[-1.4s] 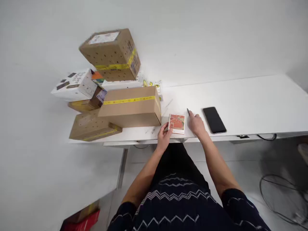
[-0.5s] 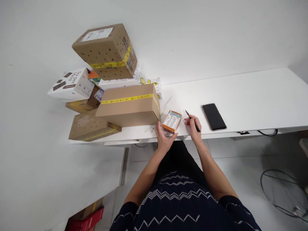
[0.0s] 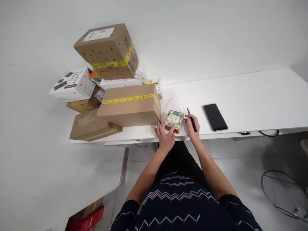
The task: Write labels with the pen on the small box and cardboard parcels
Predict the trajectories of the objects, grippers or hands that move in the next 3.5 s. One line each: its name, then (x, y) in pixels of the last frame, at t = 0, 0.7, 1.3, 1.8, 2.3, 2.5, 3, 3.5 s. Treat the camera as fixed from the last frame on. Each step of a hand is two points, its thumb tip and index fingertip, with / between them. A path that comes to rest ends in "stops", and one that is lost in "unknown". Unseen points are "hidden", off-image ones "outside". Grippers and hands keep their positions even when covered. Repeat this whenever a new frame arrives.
black pen: (192, 120) hidden (166, 120) (164, 118) (171, 118) (171, 118) (188, 121) (186, 123)
right hand: (188, 120)/(188, 115) (197, 114)/(191, 115) (182, 115)/(181, 123) (181, 115)/(181, 123) (181, 115)/(181, 123) (183, 115)/(181, 121) (193, 119)/(187, 113) (207, 118)/(221, 117)

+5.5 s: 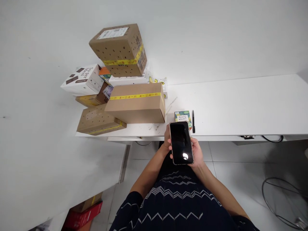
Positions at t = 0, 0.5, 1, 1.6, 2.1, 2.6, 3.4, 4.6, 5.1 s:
small colorful box: (182, 117) (182, 117) (182, 117) (183, 120) (183, 119) (183, 116) (231, 85) (238, 87) (238, 87)
black pen: (193, 121) (193, 121) (193, 121) (193, 121) (193, 121) (194, 111) hidden hidden (223, 118)
smartphone: (181, 143) (182, 142) (190, 141) (220, 120) (227, 123) stops
large plain cardboard parcel with yellow tape: (137, 103) (137, 103) (137, 103) (137, 103) (137, 103) (137, 103) (136, 103) (184, 115) (180, 109)
right hand: (188, 137)/(174, 136) (189, 136)/(173, 134) (196, 135)/(182, 132) (216, 125)/(224, 115) (196, 123)/(200, 115) (190, 118)/(193, 112) (220, 90)/(236, 84) unknown

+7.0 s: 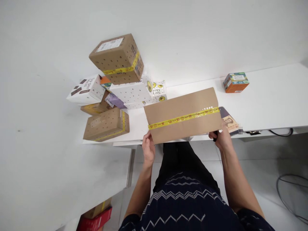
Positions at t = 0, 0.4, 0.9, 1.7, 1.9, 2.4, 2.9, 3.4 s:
black pen: (216, 136) (211, 137) (212, 128) (214, 105) (203, 105) (197, 107) (218, 103) (207, 124)
large plain cardboard parcel with yellow tape: (183, 116) (181, 119) (184, 118) (182, 113) (184, 111) (184, 112) (176, 109) (177, 108)
left hand: (147, 139)/(151, 132) (145, 135)/(151, 134) (149, 133)/(147, 128) (180, 135)/(179, 128) (181, 133)/(181, 126) (181, 132)/(179, 126) (171, 125)/(169, 120) (171, 126)/(169, 120)
right hand: (220, 118)/(216, 126) (209, 121)/(211, 128) (216, 121)/(213, 125) (202, 109)/(196, 107) (191, 106)/(188, 107) (187, 109)/(186, 110) (213, 106)/(213, 108) (207, 118)/(210, 116)

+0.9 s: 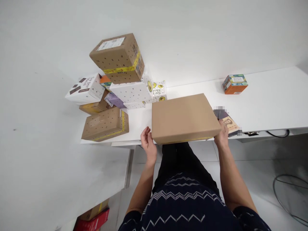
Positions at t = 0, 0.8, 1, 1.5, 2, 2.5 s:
black pen: (213, 129) (216, 106) (204, 105) (198, 107) (218, 103) (207, 124)
large plain cardboard parcel with yellow tape: (184, 119) (183, 113) (185, 112) (185, 112) (177, 109) (177, 108)
left hand: (149, 133)/(147, 127) (180, 135)/(180, 129) (181, 133)/(181, 126) (181, 132)/(180, 126) (171, 125)/(169, 120) (171, 126)/(170, 120)
right hand: (216, 121)/(213, 125) (203, 109)/(197, 107) (192, 107)/(189, 107) (188, 109)/(186, 110) (213, 106)/(213, 108) (207, 119)/(209, 117)

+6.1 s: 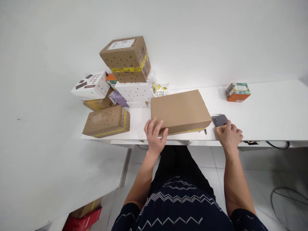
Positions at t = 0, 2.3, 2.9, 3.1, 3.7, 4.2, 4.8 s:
large plain cardboard parcel with yellow tape: (180, 113) (215, 85) stops
flat dotted cardboard parcel with yellow tape: (107, 121) hidden (180, 124) (180, 122) (180, 117) (180, 118) (181, 114)
right hand: (218, 127)/(229, 121) (176, 131)/(175, 128) (199, 128)/(200, 121) (198, 128)/(199, 119) (195, 129)/(198, 121) (199, 130)/(198, 123) (202, 119)/(203, 112)

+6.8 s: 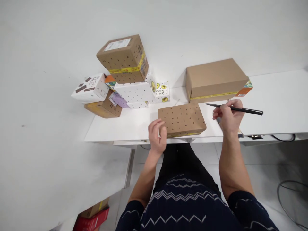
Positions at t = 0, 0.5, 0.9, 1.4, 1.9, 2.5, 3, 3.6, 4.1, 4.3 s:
black pen: (234, 109) (205, 103) (202, 102) (201, 102) (207, 101) (207, 117) hidden hidden (201, 120) (201, 120)
flat dotted cardboard parcel with yellow tape: (181, 120) (181, 120) (180, 120) (180, 119) (181, 120) (182, 120) (181, 121) (183, 114) (216, 74) (227, 61)
left hand: (164, 128)/(165, 123) (189, 129)/(187, 122) (191, 130)/(187, 121) (191, 130)/(187, 122) (191, 130)/(187, 121) (164, 120)/(163, 115) (159, 114)/(157, 109) (153, 124)/(156, 115) (161, 121)/(158, 113) (150, 106)/(140, 97)
right hand: (220, 105)/(224, 106) (193, 105)/(193, 104) (192, 105)/(191, 106) (191, 105)/(191, 106) (196, 103)/(195, 105) (204, 123)/(206, 121) (208, 128)/(205, 126) (207, 122)/(203, 115) unknown

